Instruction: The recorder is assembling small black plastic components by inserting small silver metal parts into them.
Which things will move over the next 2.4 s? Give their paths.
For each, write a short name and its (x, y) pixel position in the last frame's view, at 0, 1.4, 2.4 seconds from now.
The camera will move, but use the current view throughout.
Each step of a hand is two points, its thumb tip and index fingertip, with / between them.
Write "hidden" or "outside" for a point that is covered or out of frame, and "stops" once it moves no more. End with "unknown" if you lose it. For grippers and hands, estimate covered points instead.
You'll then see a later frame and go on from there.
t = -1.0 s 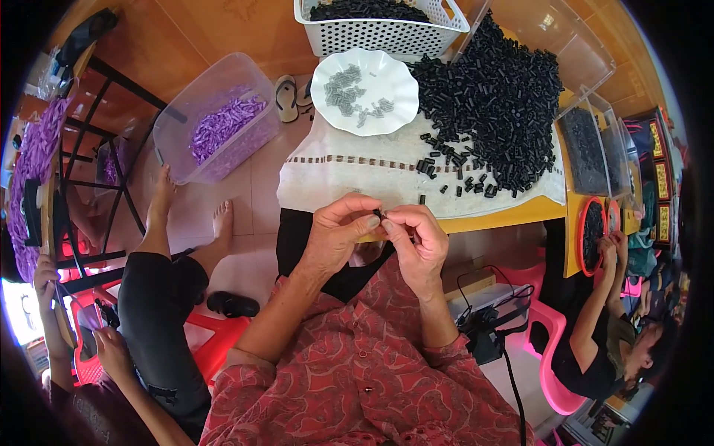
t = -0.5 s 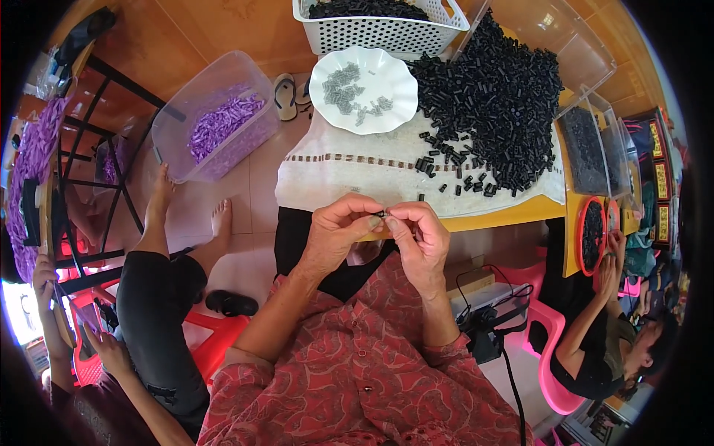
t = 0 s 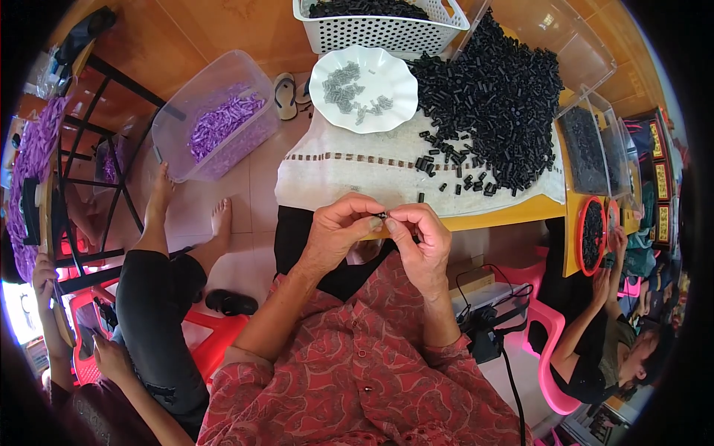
right hand: (395, 221)/(397, 217) (393, 224)/(392, 212) (455, 160)/(456, 155)

